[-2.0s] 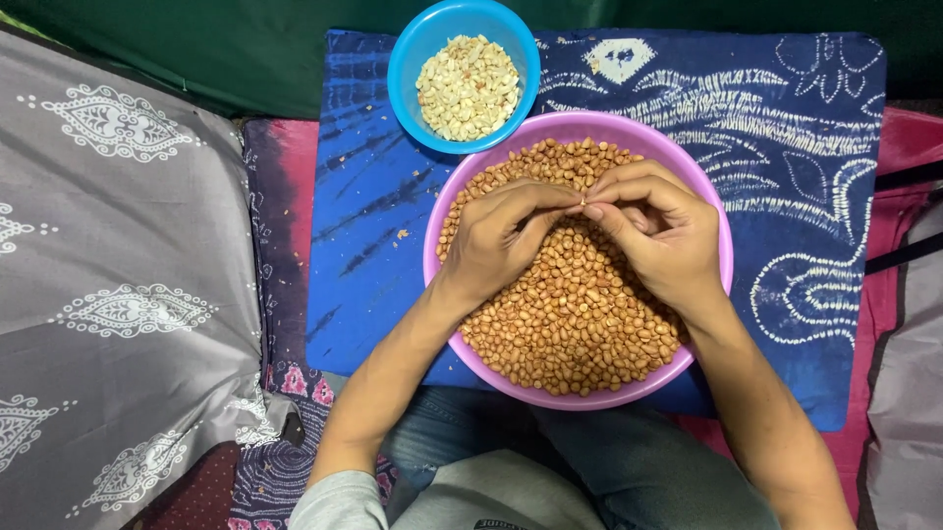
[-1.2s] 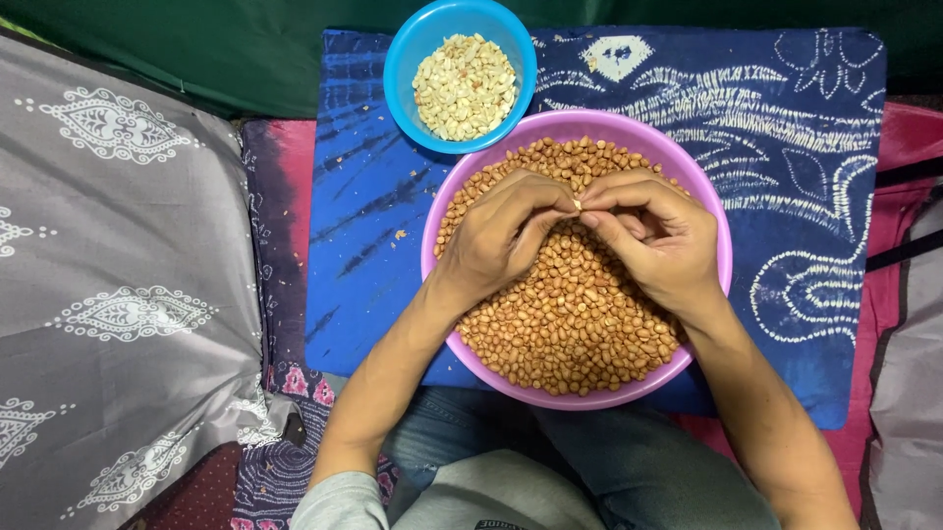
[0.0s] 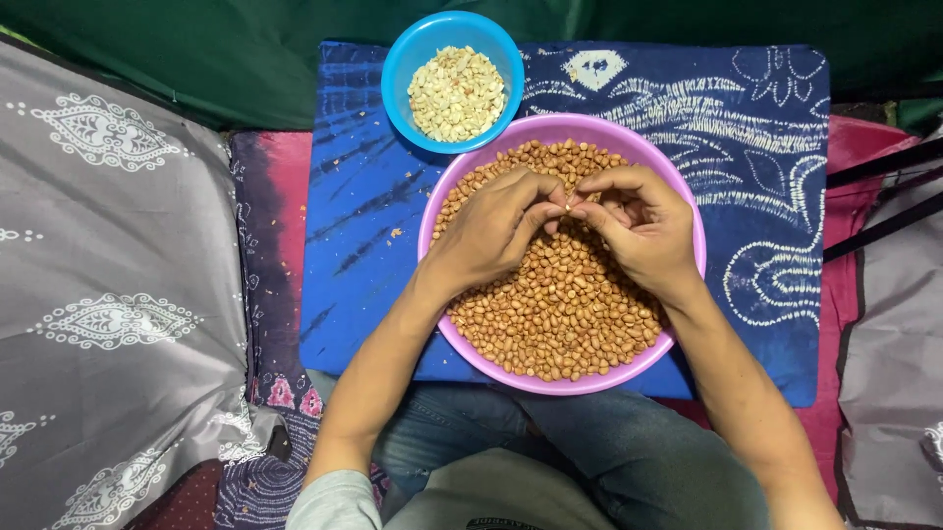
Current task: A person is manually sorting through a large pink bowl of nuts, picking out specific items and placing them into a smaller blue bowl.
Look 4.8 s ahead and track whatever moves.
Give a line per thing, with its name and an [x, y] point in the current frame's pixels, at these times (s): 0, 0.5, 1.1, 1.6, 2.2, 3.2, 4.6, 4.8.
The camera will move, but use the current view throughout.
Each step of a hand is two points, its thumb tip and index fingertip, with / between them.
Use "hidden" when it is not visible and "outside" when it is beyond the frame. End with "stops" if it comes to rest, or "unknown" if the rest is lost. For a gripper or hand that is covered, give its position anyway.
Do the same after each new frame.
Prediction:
small peanut: [569, 206] [570, 202] [568, 201] [569, 194] stops
left hand: [556, 205]/[563, 205] [558, 202]/[563, 199] [555, 201]/[563, 200] [560, 199]/[574, 175] [556, 193]/[561, 187] stops

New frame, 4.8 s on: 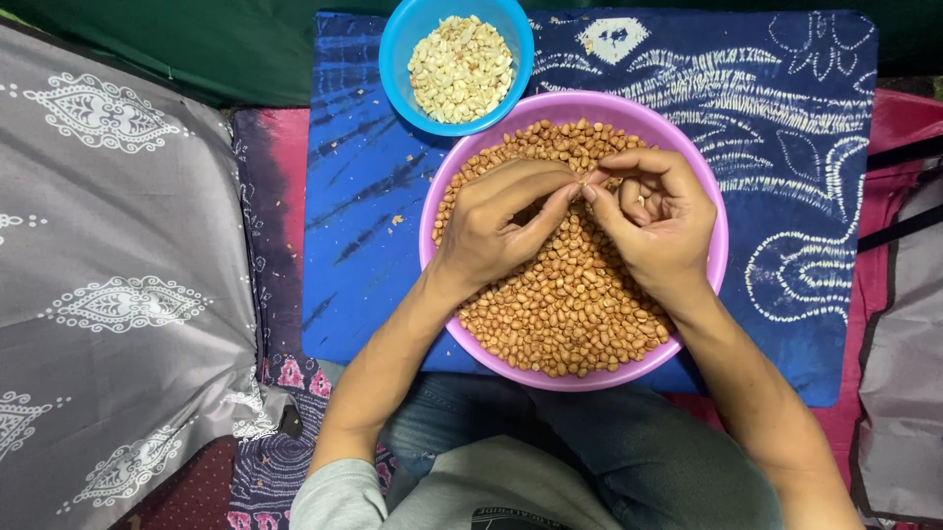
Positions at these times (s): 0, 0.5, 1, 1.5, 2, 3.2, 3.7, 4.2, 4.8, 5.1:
left hand: [568, 188]/[578, 181] [565, 189]/[571, 179] [564, 185]/[567, 177] [568, 185]/[572, 168] [564, 185]/[579, 174] [567, 191]/[567, 155] [567, 191]/[567, 159] [570, 190]/[563, 154] [570, 193]/[569, 154] [562, 189]/[562, 162]
right hand: [588, 190]/[609, 161] [589, 188]/[606, 168] [582, 191]/[579, 173] [588, 187]/[594, 170] [583, 193]/[584, 177] [581, 191]/[587, 176] stops

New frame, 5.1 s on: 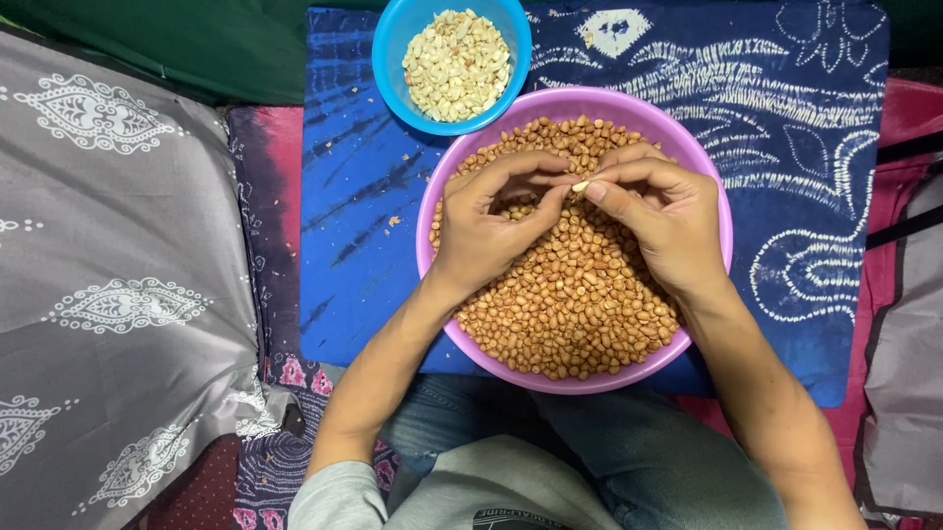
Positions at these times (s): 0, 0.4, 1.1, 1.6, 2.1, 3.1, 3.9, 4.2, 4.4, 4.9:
small peanut: [581, 185] [590, 179] [580, 189] [570, 194] [526, 186] hidden hidden hidden hidden hidden
small peanut: hidden hidden hidden hidden hidden hidden [563, 187] [556, 173] [547, 163] [553, 186]
left hand: [563, 188]/[562, 160] [574, 190]/[581, 176] [567, 190]/[573, 184] [554, 198]/[558, 190] [508, 189]/[504, 198] [504, 147]/[483, 116] [556, 184]/[559, 175] [549, 176]/[558, 159] [538, 166]/[538, 140] [541, 178]/[543, 141]
right hand: [587, 190]/[591, 182] [595, 186]/[600, 177] [585, 195]/[590, 181] [579, 196]/[583, 189] [549, 197]/[542, 191] [515, 75]/[482, 79] [612, 104]/[545, 83] [592, 128]/[561, 82] [555, 187]/[554, 163] [559, 193]/[557, 201]

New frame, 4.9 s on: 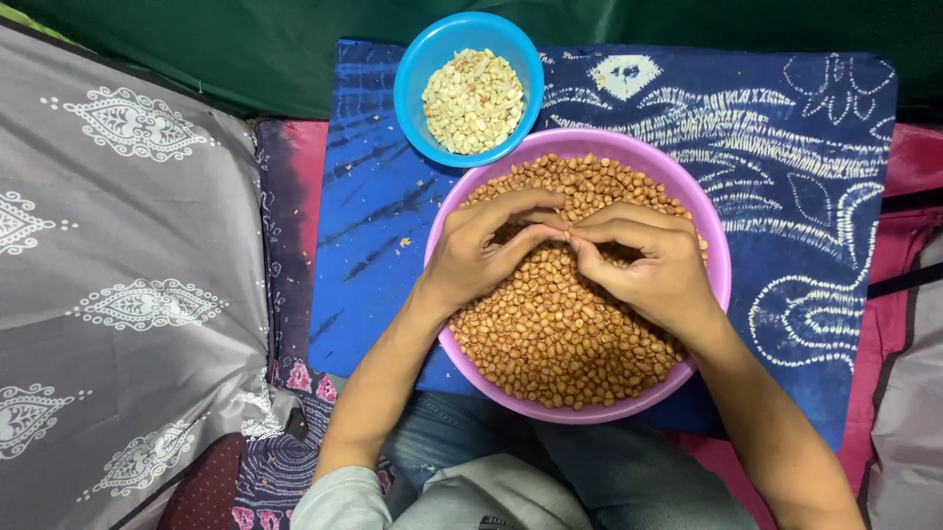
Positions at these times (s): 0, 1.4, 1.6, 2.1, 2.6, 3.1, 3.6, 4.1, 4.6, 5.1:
small peanut: [569, 234] [574, 227] [574, 226] [572, 225] [561, 213] [571, 221] [575, 223] stops
left hand: [557, 227]/[560, 195] [563, 232]/[570, 230] [562, 232]/[570, 227] [568, 232]/[572, 219] [552, 222]/[550, 206] [563, 234]/[560, 215] [569, 236]/[564, 216] [564, 234]/[561, 217] [563, 233]/[559, 219] [568, 240]/[564, 225]
right hand: [574, 239]/[572, 246] [581, 225]/[583, 227] [583, 220]/[580, 224] [586, 214]/[580, 218] [590, 226]/[574, 215] [581, 231]/[582, 218] [583, 229]/[582, 219] [588, 226]/[586, 220] [583, 229]/[586, 211] [585, 234]/[590, 208]

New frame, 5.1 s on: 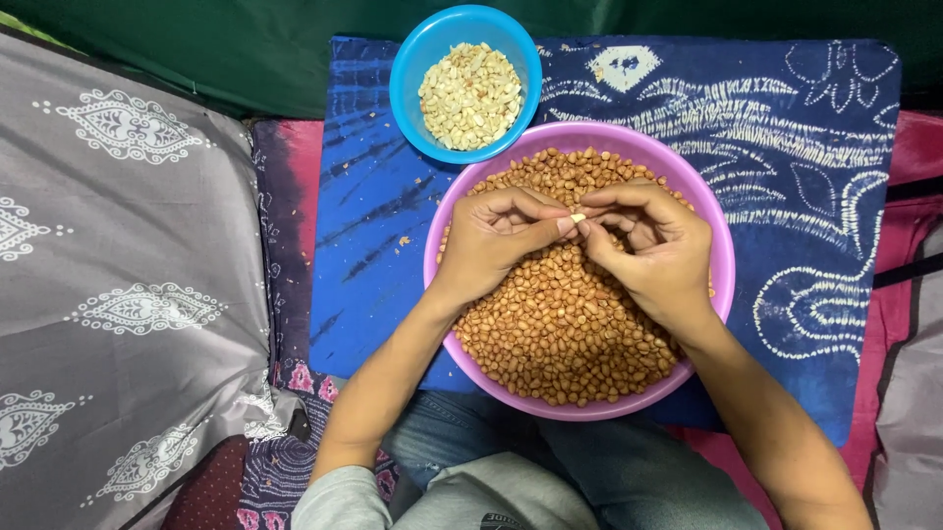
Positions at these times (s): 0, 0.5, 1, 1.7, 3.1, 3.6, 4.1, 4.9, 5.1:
left hand: [567, 231]/[563, 216] [564, 231]/[560, 216] [565, 230]/[561, 215] [565, 230]/[564, 213] [517, 211]/[511, 226] [534, 268]/[532, 264] [517, 292]/[512, 283] [495, 235]/[491, 222] [476, 177]/[477, 166]
right hand: [584, 225]/[589, 199] [584, 228]/[601, 194] [581, 232]/[598, 192] [593, 223]/[603, 187] [572, 242]/[565, 234] [584, 241]/[562, 233] [564, 268]/[549, 250] [537, 219]/[536, 199] [519, 194]/[516, 178]

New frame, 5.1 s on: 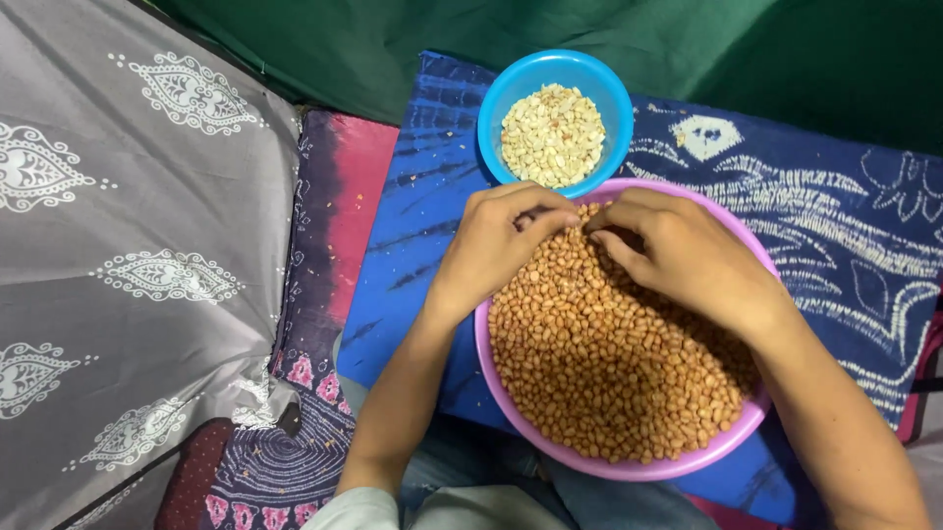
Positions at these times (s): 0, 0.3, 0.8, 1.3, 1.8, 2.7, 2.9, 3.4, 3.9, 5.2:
left hand: [573, 222]/[577, 212] [539, 188]/[556, 183] [566, 253]/[564, 207] [606, 288]/[621, 213] [622, 386]/[627, 351] [584, 328]/[612, 287] [583, 326]/[616, 284] [651, 308]/[678, 266] [641, 306]/[666, 263] [658, 310]/[665, 293]
right hand: [605, 244]/[600, 228] [605, 228]/[596, 216] [644, 307]/[614, 277] [689, 321]/[664, 276] [672, 339]/[666, 279] [674, 328]/[646, 274] [674, 320]/[650, 271] [702, 296]/[690, 282] [680, 331]/[668, 306] [672, 294]/[678, 293]

